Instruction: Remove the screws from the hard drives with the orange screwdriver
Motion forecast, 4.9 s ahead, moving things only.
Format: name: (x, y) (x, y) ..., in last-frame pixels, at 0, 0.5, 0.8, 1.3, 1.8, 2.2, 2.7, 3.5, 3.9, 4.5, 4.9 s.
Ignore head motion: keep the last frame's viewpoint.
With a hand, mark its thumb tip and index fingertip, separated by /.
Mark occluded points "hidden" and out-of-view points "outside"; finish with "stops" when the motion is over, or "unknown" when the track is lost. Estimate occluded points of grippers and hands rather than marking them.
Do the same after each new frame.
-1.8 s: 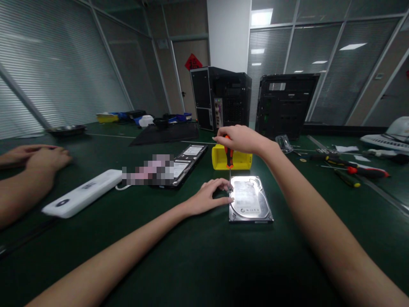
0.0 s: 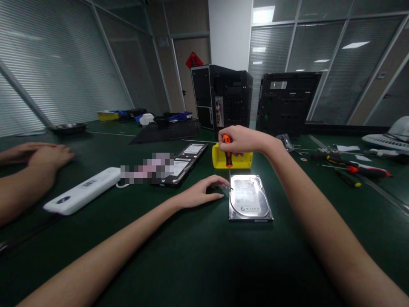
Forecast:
left hand: (224, 196)/(232, 185) (214, 209)/(231, 185) (207, 214)/(227, 186) (203, 218)/(227, 187) (213, 208)/(227, 180) (227, 190)/(230, 186) (228, 193)/(231, 189) stops
right hand: (221, 149)/(223, 150) (221, 149)/(223, 149) (221, 149)/(222, 149) (221, 150)/(223, 150) (221, 149)/(222, 149) (221, 149)/(223, 151) (215, 139)/(228, 151) (222, 143)/(228, 151) stops

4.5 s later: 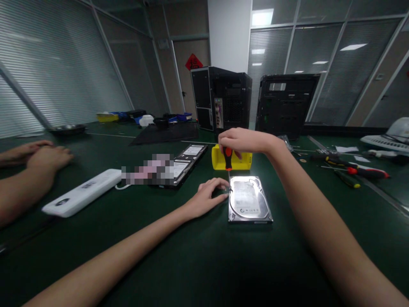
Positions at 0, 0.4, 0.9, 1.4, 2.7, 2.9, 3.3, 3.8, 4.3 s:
right hand: (220, 144)/(225, 154) (220, 147)/(219, 150) (218, 144)/(227, 153) (211, 154)/(223, 158) (218, 143)/(222, 153) (220, 145)/(219, 151) (214, 141)/(222, 154) (212, 143)/(222, 156) (214, 147)/(225, 155)

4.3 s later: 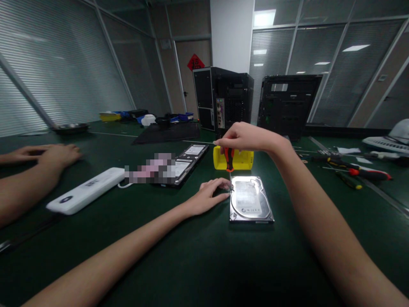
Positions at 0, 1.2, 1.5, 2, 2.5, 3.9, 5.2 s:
right hand: (217, 146)/(227, 155) (215, 143)/(231, 155) (225, 144)/(231, 155) (227, 143)/(233, 154) (223, 142)/(224, 147) (224, 150)/(218, 150) (222, 141)/(223, 148)

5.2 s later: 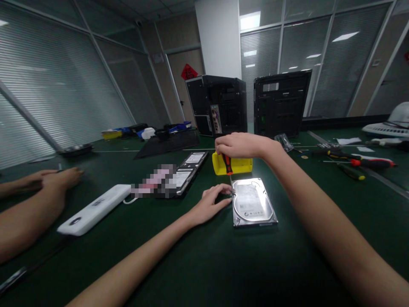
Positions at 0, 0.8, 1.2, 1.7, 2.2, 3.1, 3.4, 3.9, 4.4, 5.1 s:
left hand: (232, 199)/(234, 192) (232, 200)/(234, 192) (232, 199)/(235, 192) (232, 200)/(234, 192) (232, 199)/(235, 192) (232, 199)/(235, 192) (232, 199)/(235, 192) (219, 176)/(217, 171) (227, 172)/(220, 170) (229, 173)/(224, 170)
right hand: (217, 149)/(220, 154) (217, 151)/(228, 162) (216, 151)/(220, 159) (209, 155)/(220, 159) (215, 154)/(216, 159) (216, 153)/(219, 157) (213, 159)/(225, 162) (216, 156)/(226, 160) (221, 155)/(227, 159) (220, 155)/(226, 160)

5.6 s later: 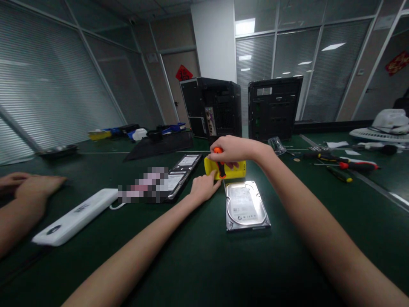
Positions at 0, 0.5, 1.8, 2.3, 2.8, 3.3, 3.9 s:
orange and black screwdriver: (222, 171) (222, 170) (226, 167) (251, 161) stops
left hand: (222, 180)/(215, 175) (222, 181)/(218, 179) (219, 188)/(221, 190) (236, 201)/(240, 198) (251, 198)/(256, 196) (257, 196)/(262, 194) (256, 198)/(261, 195)
right hand: (212, 160)/(219, 163) (212, 160)/(219, 164) (217, 157)/(221, 158) (243, 154)/(250, 153) stops

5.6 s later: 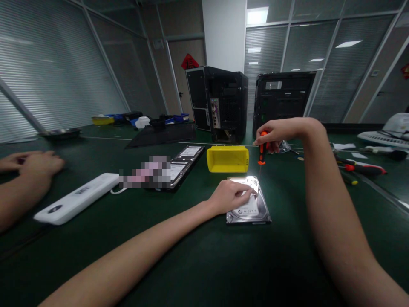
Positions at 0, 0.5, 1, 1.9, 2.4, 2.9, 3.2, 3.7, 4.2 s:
orange and black screwdriver: (262, 155) (266, 153) (262, 155) (242, 160) (247, 159) (247, 156) (245, 153) (237, 154) (232, 155)
silver hard drive: (247, 200) (247, 200) (247, 200) (222, 210) (225, 208) (226, 197) (226, 197) (222, 194) (224, 192)
left hand: (250, 192)/(256, 195) (263, 209)/(261, 176) (271, 214)/(268, 194) (243, 219)/(245, 201) (230, 250)/(241, 188) (236, 226)/(244, 188) (234, 229)/(242, 185) (231, 217)/(234, 181) (235, 205)/(235, 184)
right hand: (255, 147)/(261, 148) (259, 144)/(265, 146) (256, 147)/(262, 148) (238, 150)/(242, 152) (240, 149)/(245, 152) (241, 146)/(246, 148) (239, 145)/(246, 146) (230, 144)/(237, 147) (227, 143)/(230, 146)

